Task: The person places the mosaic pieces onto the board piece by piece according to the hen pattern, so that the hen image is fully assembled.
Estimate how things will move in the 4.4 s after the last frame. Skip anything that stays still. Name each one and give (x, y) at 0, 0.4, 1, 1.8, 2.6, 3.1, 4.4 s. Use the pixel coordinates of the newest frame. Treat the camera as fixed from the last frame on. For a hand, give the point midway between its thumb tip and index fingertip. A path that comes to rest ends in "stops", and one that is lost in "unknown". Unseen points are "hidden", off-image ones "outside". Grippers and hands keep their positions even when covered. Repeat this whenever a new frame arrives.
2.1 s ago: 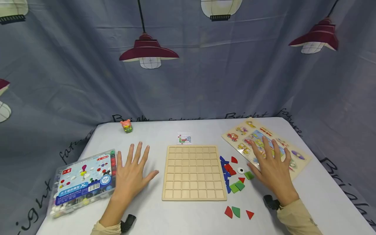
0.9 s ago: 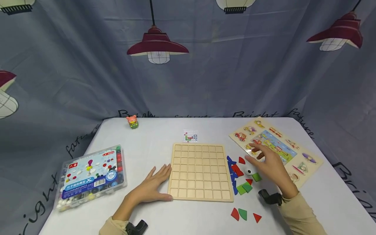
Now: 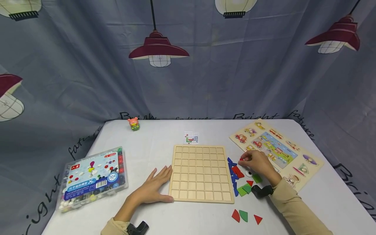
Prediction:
red quarter-circle mosaic piece: (242, 162) (241, 159) (242, 161) (241, 163) (230, 157) (216, 155) (185, 157)
right hand: (244, 161) (243, 161) (245, 162) (245, 165) (234, 159) (218, 156) (188, 158)

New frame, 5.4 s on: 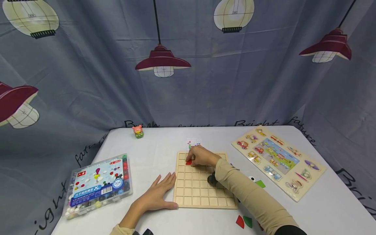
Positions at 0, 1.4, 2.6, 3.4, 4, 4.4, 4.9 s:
white eye mosaic piece: (252, 179) (252, 179) (251, 177) (250, 176) (240, 172) (222, 167) (203, 165)
right hand: (191, 165) (244, 169) (253, 180) (251, 180) (243, 173) (225, 169) (204, 168)

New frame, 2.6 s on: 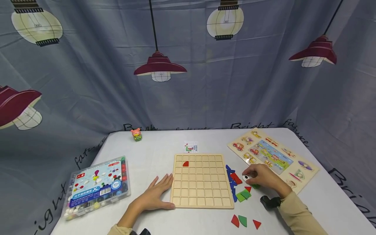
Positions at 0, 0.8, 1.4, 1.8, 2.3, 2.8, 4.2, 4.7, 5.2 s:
white eye mosaic piece: (246, 177) (245, 176) (236, 172) (218, 167) (199, 166) (187, 168) stops
right hand: (248, 180) (246, 180) (238, 173) (220, 169) (200, 169) (189, 171) (187, 172) (190, 172) (206, 167)

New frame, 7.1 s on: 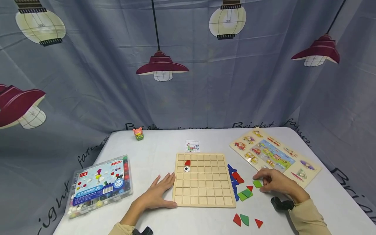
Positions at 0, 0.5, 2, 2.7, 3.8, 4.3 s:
light green square mosaic piece: (257, 184) (257, 184) (254, 180) (248, 178) (226, 175) (214, 173)
right hand: (260, 186) (260, 186) (258, 183) (251, 180) (229, 177) (218, 175)

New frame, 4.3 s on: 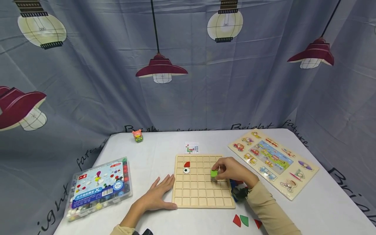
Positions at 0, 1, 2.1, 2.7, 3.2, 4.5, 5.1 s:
light green square mosaic piece: (214, 174) (190, 174) (186, 177) stops
right hand: (218, 176) (193, 177) (190, 179) (190, 180) (191, 179) (240, 178) (253, 189)

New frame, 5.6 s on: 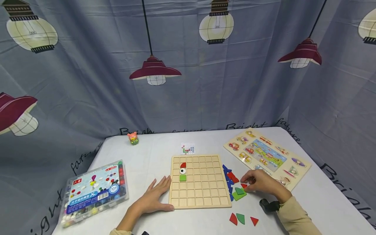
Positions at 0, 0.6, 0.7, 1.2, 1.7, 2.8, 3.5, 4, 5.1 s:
red triangle mosaic piece: (244, 186) (245, 185) (245, 185) (243, 184) (236, 180) (209, 173) (190, 171) (179, 172) (176, 173)
right hand: (246, 187) (246, 187) (247, 187) (247, 187) (240, 181) (213, 177) (193, 174) (181, 175) (179, 175)

